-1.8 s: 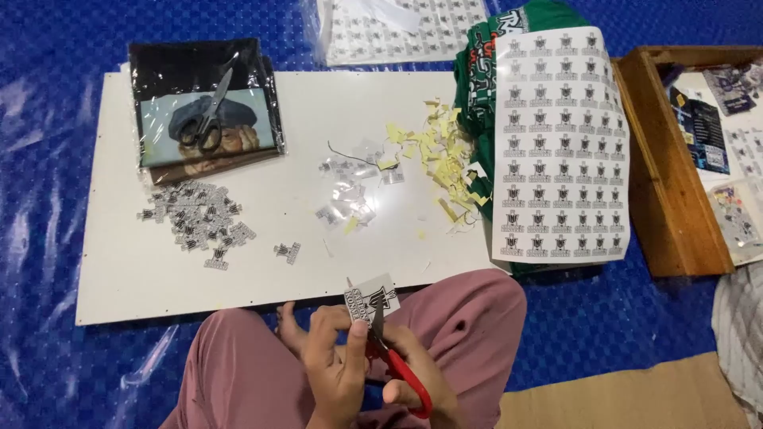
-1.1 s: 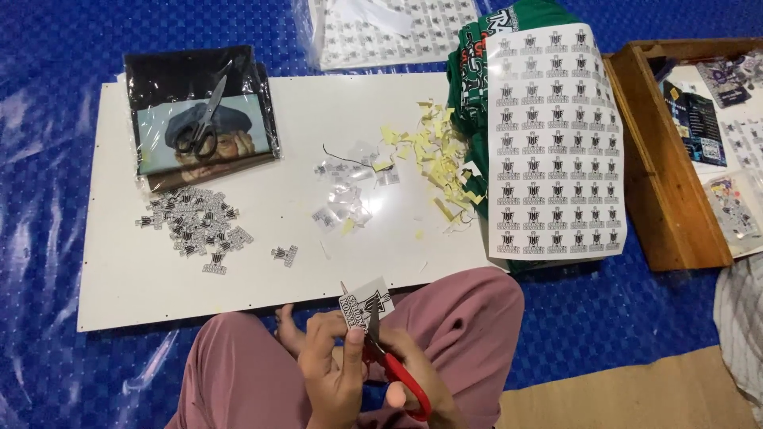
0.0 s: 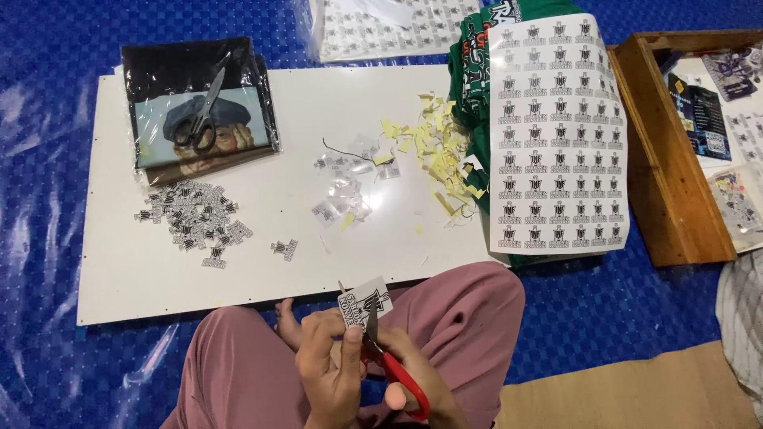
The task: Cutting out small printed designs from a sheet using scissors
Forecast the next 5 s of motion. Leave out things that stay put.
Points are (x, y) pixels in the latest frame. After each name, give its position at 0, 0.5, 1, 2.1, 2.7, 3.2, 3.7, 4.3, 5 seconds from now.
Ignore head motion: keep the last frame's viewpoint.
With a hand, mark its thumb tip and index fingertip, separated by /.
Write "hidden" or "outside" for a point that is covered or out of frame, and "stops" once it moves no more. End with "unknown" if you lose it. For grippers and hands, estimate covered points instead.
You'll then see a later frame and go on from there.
small black-and-white logo sticker: (365, 304) (362, 303) (361, 303) (359, 308) (364, 311) (363, 311) (364, 311) (355, 317) (347, 324)
left hand: (358, 332)/(359, 333) (355, 333)/(358, 333) (357, 333)/(358, 337) (355, 339)/(357, 345) (358, 340)/(360, 346) (357, 339)/(358, 346) (358, 341)/(358, 348) (355, 355)/(348, 320) (348, 333)/(353, 338)
right hand: (396, 401)/(341, 333) (372, 384)/(350, 337) (384, 389)/(348, 339) (388, 389)/(348, 363) (377, 387)/(347, 350) (374, 385)/(341, 352) (366, 381)/(346, 354) (380, 399)/(364, 352) (414, 390)/(348, 352)

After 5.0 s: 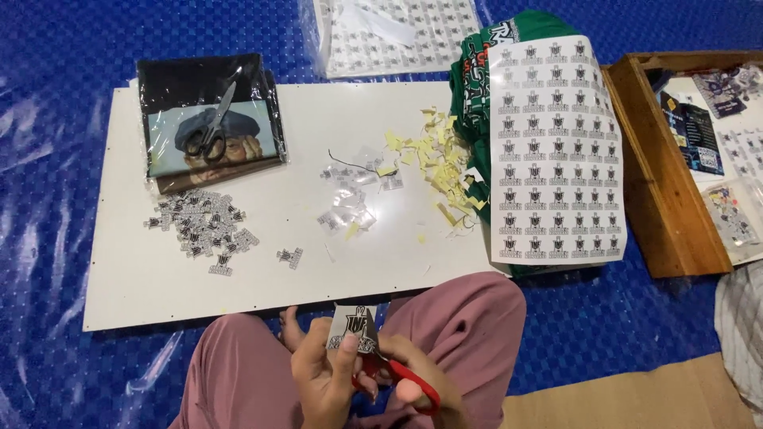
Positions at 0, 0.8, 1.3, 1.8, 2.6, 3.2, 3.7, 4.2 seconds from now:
left hand: (354, 337)/(358, 342) (361, 354)/(365, 340) (354, 361)/(364, 343) (352, 360)/(366, 342) (355, 359)/(367, 346) (355, 357)/(365, 345) (356, 354)/(370, 352) (358, 356)/(371, 349)
right hand: (419, 391)/(353, 357) (414, 403)/(346, 373) (401, 407)/(347, 377) (385, 397)/(345, 372) (397, 409)/(346, 376) (382, 405)/(347, 378) (359, 381)/(354, 360) (392, 406)/(351, 377)

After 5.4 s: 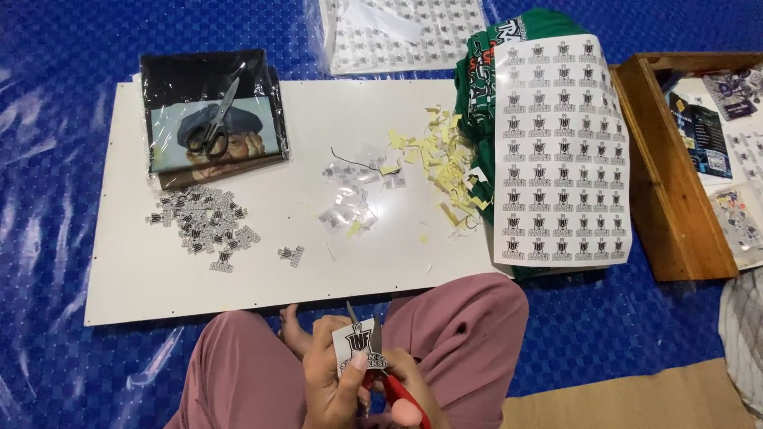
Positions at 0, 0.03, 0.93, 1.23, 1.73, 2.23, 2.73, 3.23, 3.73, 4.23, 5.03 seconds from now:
left hand: (363, 361)/(374, 350) (364, 361)/(375, 351) (365, 372)/(368, 345) (355, 349)/(362, 341) (355, 346)/(363, 341) (355, 342)/(363, 334) (357, 342)/(364, 338) (363, 351)/(370, 345) (356, 342)/(365, 349) (356, 349)/(357, 356) (361, 349)/(369, 348)
right hand: (372, 379)/(356, 365) (370, 375)/(356, 364) (405, 413)/(360, 372) (388, 393)/(359, 353) (401, 404)/(356, 370) (405, 404)/(349, 359) (398, 402)/(359, 363) (406, 395)/(358, 363) (406, 396)/(353, 364) (413, 393)/(355, 372) (399, 400)/(366, 356)

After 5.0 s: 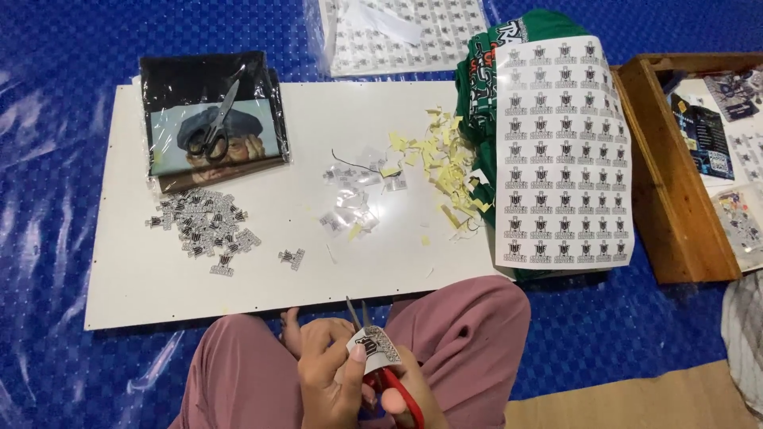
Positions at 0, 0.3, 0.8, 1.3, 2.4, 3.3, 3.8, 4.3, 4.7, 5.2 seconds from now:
red-handled scissors: (378, 367) (404, 307) (414, 289) (422, 281) (383, 342) (382, 348) (380, 353) stops
small black-and-white logo sticker: (372, 348) (362, 316) (371, 316) (372, 308) (365, 292) (358, 306) (360, 312) stops
left hand: (361, 350)/(370, 350) (349, 322)/(356, 317) (362, 317)/(363, 324) (370, 323)/(361, 313) (353, 315)/(349, 318) (348, 328)/(346, 330) (347, 336)/(345, 339) stops
right hand: (399, 402)/(366, 357) (403, 327)/(377, 286) (388, 305)/(390, 282) (394, 295)/(399, 277) (388, 380)/(353, 341) (372, 370)/(362, 359) (399, 393)/(358, 360) (410, 400)/(351, 362) (402, 397)/(356, 359) (381, 388)/(360, 368)

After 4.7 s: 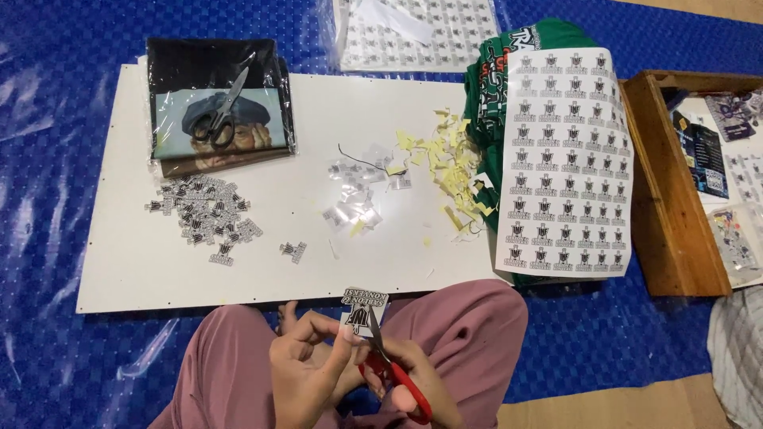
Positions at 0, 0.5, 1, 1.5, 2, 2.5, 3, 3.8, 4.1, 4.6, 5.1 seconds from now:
small black-and-white logo sticker: (362, 312) (360, 314) (360, 316) (360, 317) (360, 318) (359, 318) (359, 319) (361, 328) stops
left hand: (349, 334)/(347, 339) (347, 337)/(346, 341) (346, 339)/(343, 344) (346, 339)/(342, 346) (347, 340)/(344, 350) (347, 339)/(343, 350) (346, 340)/(341, 350) (357, 349)/(358, 340) (358, 349)/(358, 349) (363, 348)/(371, 332) (361, 349)/(371, 341)
right hand: (406, 398)/(356, 358) (385, 387)/(360, 366) (366, 374)/(349, 354) (364, 374)/(366, 379) (366, 369)/(356, 368) (403, 391)/(356, 370) (377, 380)/(353, 366) (436, 404)/(346, 362) (411, 397)/(343, 359) (370, 357)/(357, 368) (390, 382)/(351, 359)

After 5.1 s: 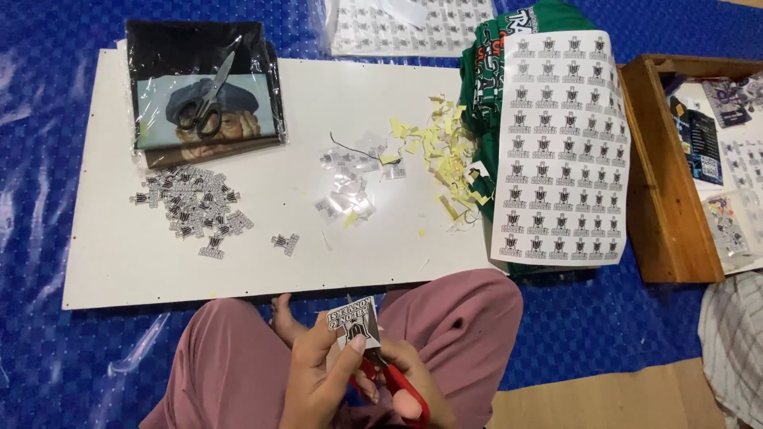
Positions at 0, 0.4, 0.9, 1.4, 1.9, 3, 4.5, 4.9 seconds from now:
small black-and-white logo sticker: (353, 324) (353, 324) (355, 323) (355, 324) (354, 326) (359, 336) (362, 340) (364, 339)
right hand: (389, 380)/(347, 354) (394, 382)/(344, 354) (369, 365)/(345, 353) (387, 381)/(353, 360) (396, 396)/(353, 365) (420, 399)/(347, 360) (419, 408)/(347, 361) (393, 387)/(349, 364)

